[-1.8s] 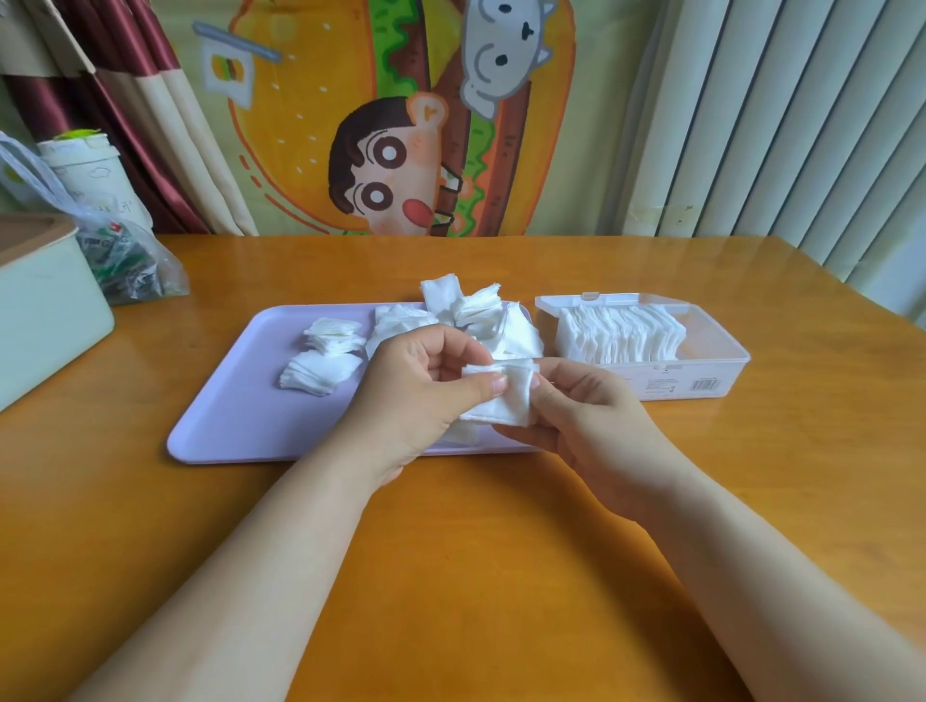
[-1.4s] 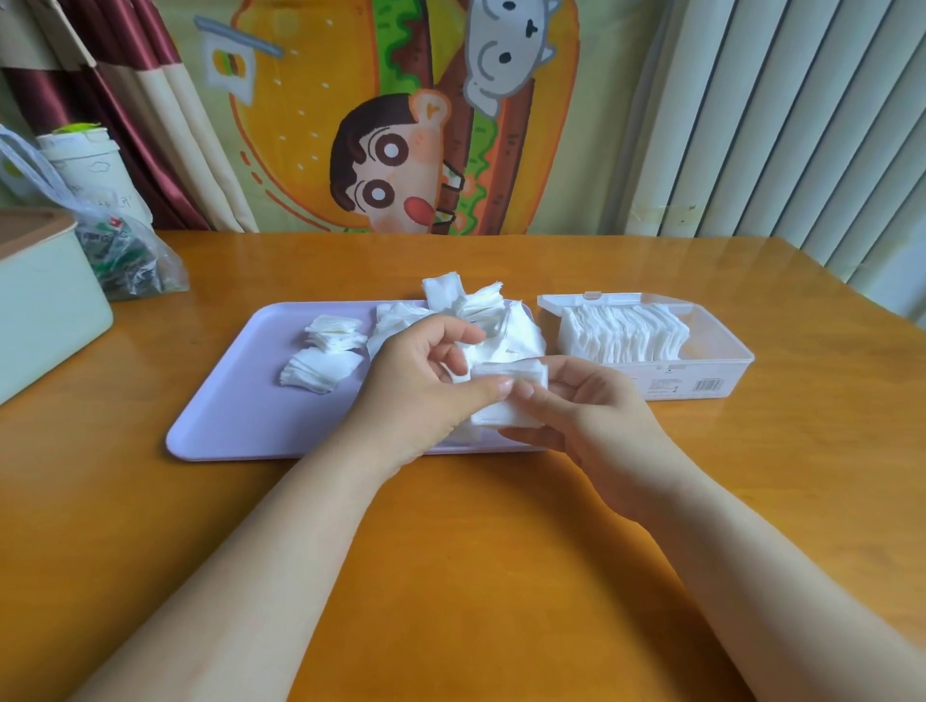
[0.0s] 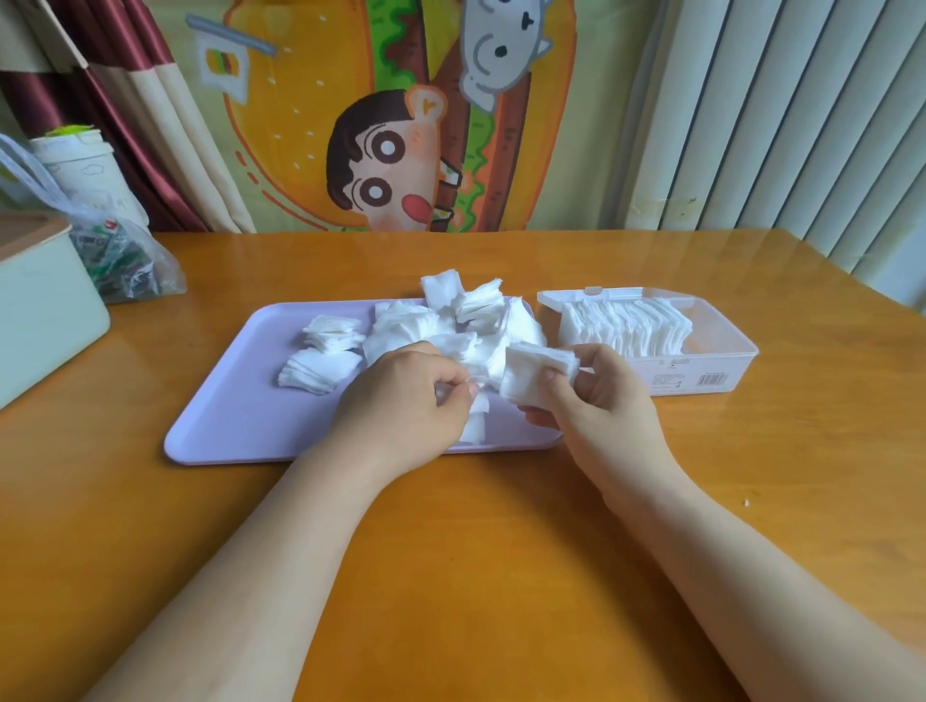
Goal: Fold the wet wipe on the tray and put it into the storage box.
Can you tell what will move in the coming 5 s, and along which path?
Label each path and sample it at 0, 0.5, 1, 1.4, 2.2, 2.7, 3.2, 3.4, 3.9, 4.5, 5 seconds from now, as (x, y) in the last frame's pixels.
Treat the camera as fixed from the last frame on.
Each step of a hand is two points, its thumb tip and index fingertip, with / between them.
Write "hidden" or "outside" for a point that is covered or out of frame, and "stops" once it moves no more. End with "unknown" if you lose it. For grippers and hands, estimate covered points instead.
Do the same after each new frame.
stack of white wipes: (537, 375) (541, 366) (558, 359) (530, 375) (526, 381) (524, 384) (527, 374) (530, 386) (523, 391) (533, 389) (536, 384)
white square wipe: (466, 395) (475, 331) (512, 366) (521, 382) (521, 388) hidden hidden hidden hidden hidden hidden
white square wipe: hidden (457, 394) hidden hidden hidden hidden hidden hidden (457, 398) (459, 391) (450, 336)
left hand: (473, 380)/(470, 400) (449, 326)/(457, 316) (503, 365)/(501, 360) (505, 370)/(505, 367) (502, 359)/(495, 362) (508, 362)/(489, 337) (542, 406)/(532, 382) (536, 387)/(523, 408) (441, 409)/(461, 376) (448, 401)/(467, 376) (428, 341)/(443, 318)
right hand: (551, 371)/(548, 363) (554, 366)/(547, 354) (545, 363)/(538, 357) (537, 389)/(518, 364) (541, 365)/(514, 369) (532, 387)/(516, 367) (521, 388)/(530, 320) (524, 389)/(521, 316) (533, 389)/(541, 368) (540, 384)/(545, 351) (544, 380)/(551, 350)

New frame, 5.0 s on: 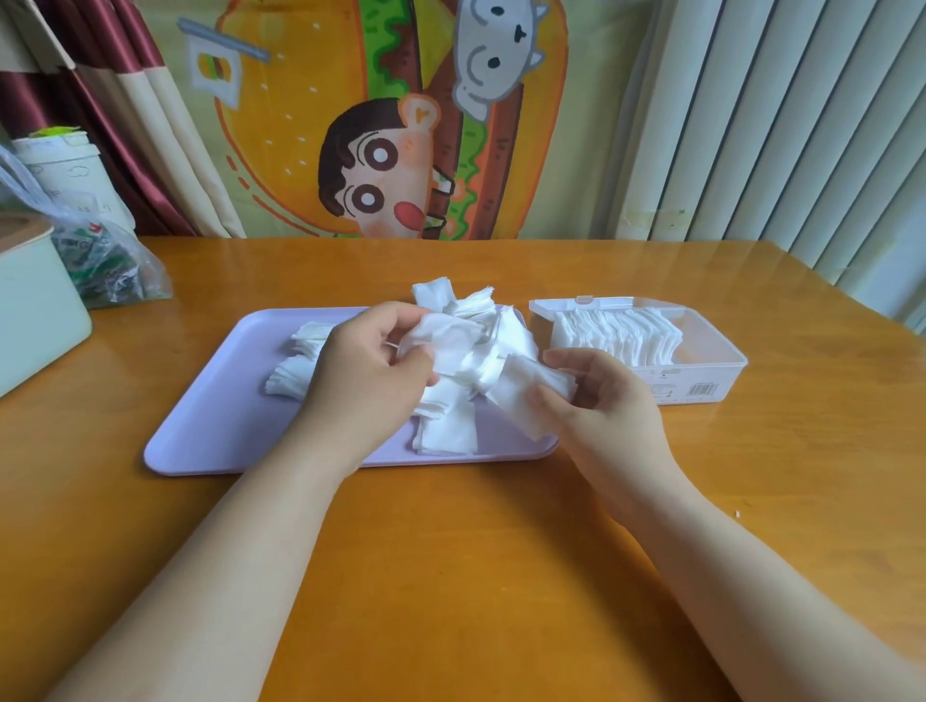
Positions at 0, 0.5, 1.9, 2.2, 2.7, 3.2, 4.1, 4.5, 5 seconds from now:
stack of white wipes: (528, 394) (532, 369) (513, 399) (511, 400) (507, 400) (509, 408) (500, 392) (512, 399) (510, 393)
white square wipe: (441, 344) (503, 398) (510, 406) (508, 407) hidden hidden hidden hidden hidden
left hand: (419, 350)/(435, 327) (482, 377)/(482, 377) (495, 380)/(493, 366) (492, 381)/(492, 378) (487, 373)/(483, 357) (500, 394)/(497, 357) (480, 358)/(483, 349) (463, 343)/(463, 337) (493, 383)/(489, 374)
right hand: (536, 390)/(543, 359) (533, 388)/(544, 354) (536, 385)/(524, 364) (535, 382)/(515, 364) (509, 405)/(515, 371) (518, 387)/(515, 353) (530, 386)/(511, 350) (530, 392)/(528, 345) (531, 394)/(523, 358)

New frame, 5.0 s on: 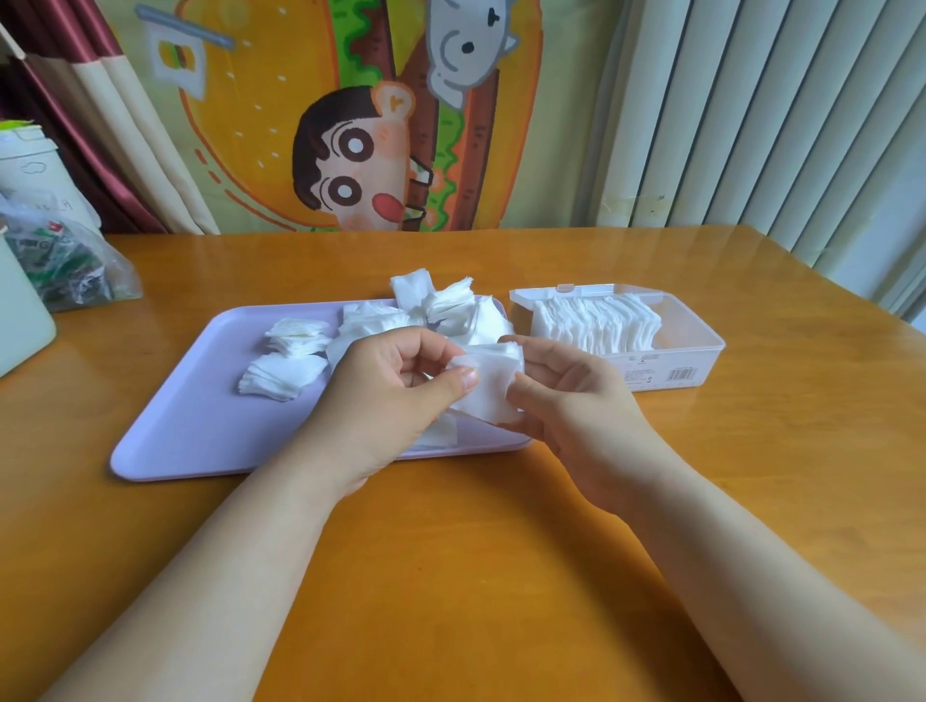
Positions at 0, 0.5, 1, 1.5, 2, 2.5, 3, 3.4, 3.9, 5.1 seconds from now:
stack of white wipes: (488, 384) (481, 383) (483, 384) (485, 379) (486, 379) (484, 384) (504, 361) (563, 332) (706, 269) hidden
left hand: (470, 374)/(465, 365) (475, 370)/(456, 370) (459, 359)/(453, 380) (466, 353)/(465, 372) (470, 362)/(460, 373) (473, 375)/(460, 379) (493, 348)/(495, 356) (585, 372)/(570, 293) (669, 312)/(660, 269) (650, 333)/(635, 346)
right hand: (509, 384)/(500, 348) (499, 381)/(493, 352) (497, 381)/(496, 336) (498, 387)/(497, 335) (502, 378)/(496, 339) (501, 379)/(500, 336) (516, 358)/(517, 376) (552, 325)/(579, 356) (714, 270)/(720, 294) (650, 320)/(645, 294)

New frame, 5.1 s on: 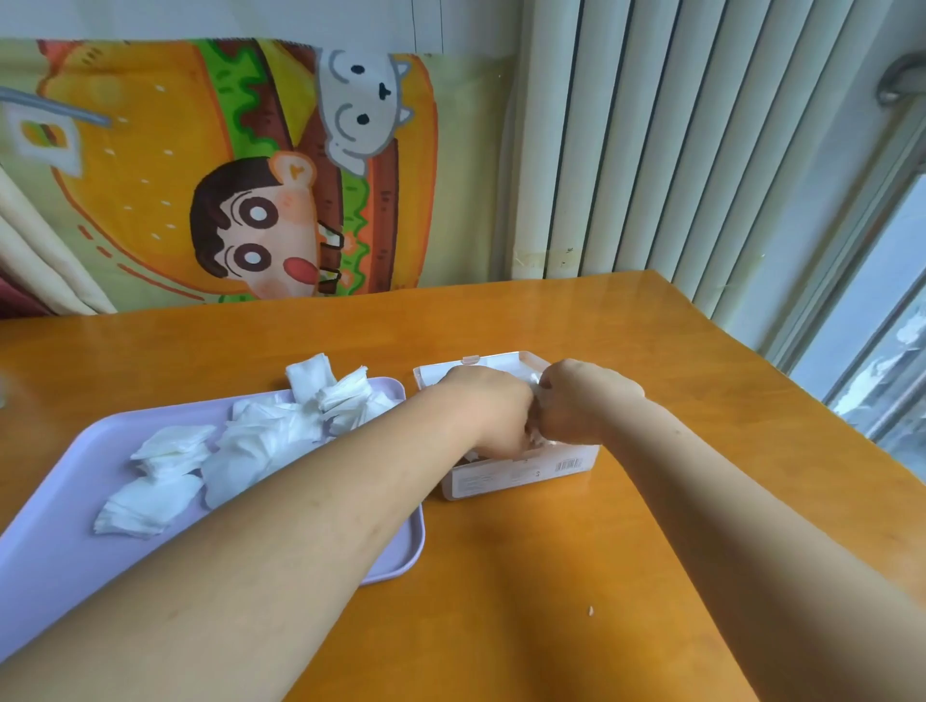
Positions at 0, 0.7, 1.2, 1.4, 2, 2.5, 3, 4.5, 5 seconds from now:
stack of white wipes: hidden (526, 418) (548, 416) (548, 416) (548, 416) (548, 416) hidden hidden hidden
thin stack of white wipes: (296, 574) (296, 574) (296, 574) (296, 574) (315, 545) (308, 536) (303, 573) (320, 563) (324, 548)
left hand: (534, 425)/(525, 435) (460, 426)/(461, 420) (319, 484)/(337, 473) (280, 546)/(272, 549) (313, 549)/(320, 524) (300, 523)/(312, 530) (296, 520)/(310, 529) (310, 563)/(320, 512) (304, 560)/(316, 506)
right hand: (537, 407)/(538, 373) (555, 418)/(530, 375) (402, 476)/(363, 465) (368, 524)/(339, 531) (344, 531)/(342, 503) (337, 524)/(343, 497) (326, 544)/(314, 524) (348, 515)/(339, 515) (359, 509)/(358, 513)

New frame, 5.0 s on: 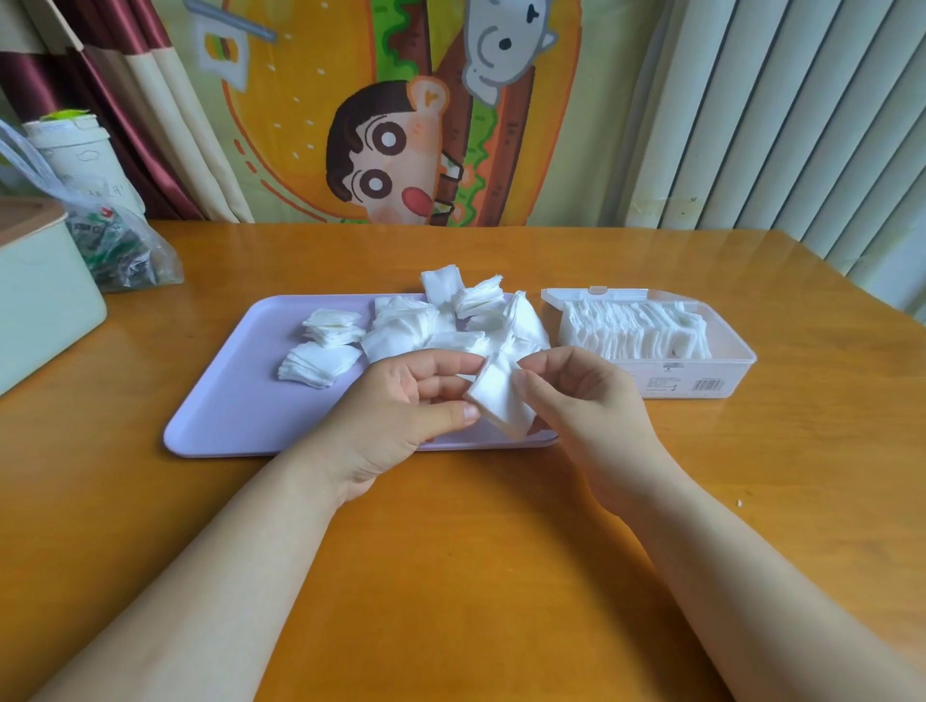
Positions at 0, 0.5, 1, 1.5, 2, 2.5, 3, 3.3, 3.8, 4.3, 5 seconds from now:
thin stack of white wipes: (503, 395) (494, 397) (498, 373) (497, 402) (491, 399) (493, 402) (485, 388) (488, 389) (532, 363) (533, 367) (515, 382)
small bunch of white wipes: (456, 343) (456, 343) (456, 343) (456, 343) (456, 343) (456, 343) (456, 343) (456, 343) (464, 337) (455, 307) (510, 385)
left hand: (473, 412)/(484, 369) (481, 390)/(489, 380) (456, 367)/(462, 365) (476, 392)/(479, 384) (470, 384)/(471, 379) (479, 392)/(477, 364) (460, 368)/(473, 370) (466, 366)/(479, 377) (478, 331)/(462, 351) (457, 305)/(459, 312) (485, 379)/(487, 373)
right hand: (523, 377)/(520, 381) (506, 385)/(495, 371) (550, 362)/(547, 357) (519, 387)/(512, 367) (521, 386)/(504, 372) (520, 399)/(507, 373) (522, 390)/(506, 367) (506, 388)/(504, 366) (556, 359)/(549, 338) (555, 360)/(552, 340) (531, 375)/(521, 351)

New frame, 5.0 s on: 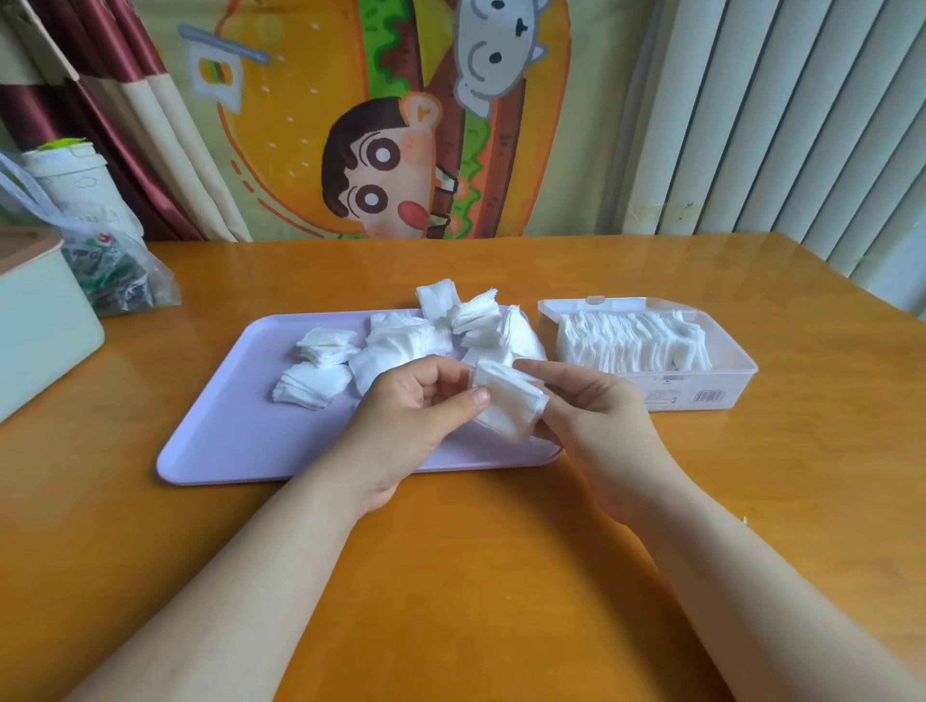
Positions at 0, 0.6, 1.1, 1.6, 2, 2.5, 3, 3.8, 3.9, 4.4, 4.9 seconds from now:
thin stack of white wipes: (509, 400) (497, 393) (504, 398) (513, 392) (526, 382) (636, 323) hidden hidden hidden hidden hidden
bunch of white wipes: (517, 333) (517, 333) (517, 333) (517, 333) (517, 333) (517, 333) (517, 333) (517, 333) (517, 333) (502, 327) (490, 325)
left hand: (479, 397)/(481, 391) (474, 388)/(468, 381) (508, 408)/(500, 374) (503, 403)/(504, 400) (514, 379)/(529, 375) (576, 343)/(576, 333) (590, 354)/(579, 346) (409, 414)/(411, 403) (411, 397)/(414, 390) (435, 398)/(428, 407) (451, 332)/(441, 316)
right hand: (526, 392)/(516, 367) (522, 400)/(515, 366) (527, 409)/(508, 363) (517, 411)/(523, 333) (529, 378)/(514, 388) (643, 318)/(672, 354) (585, 345)/(627, 357) (479, 404)/(456, 407) (479, 378)/(456, 373) (508, 340)/(503, 333) (528, 312)/(515, 291)

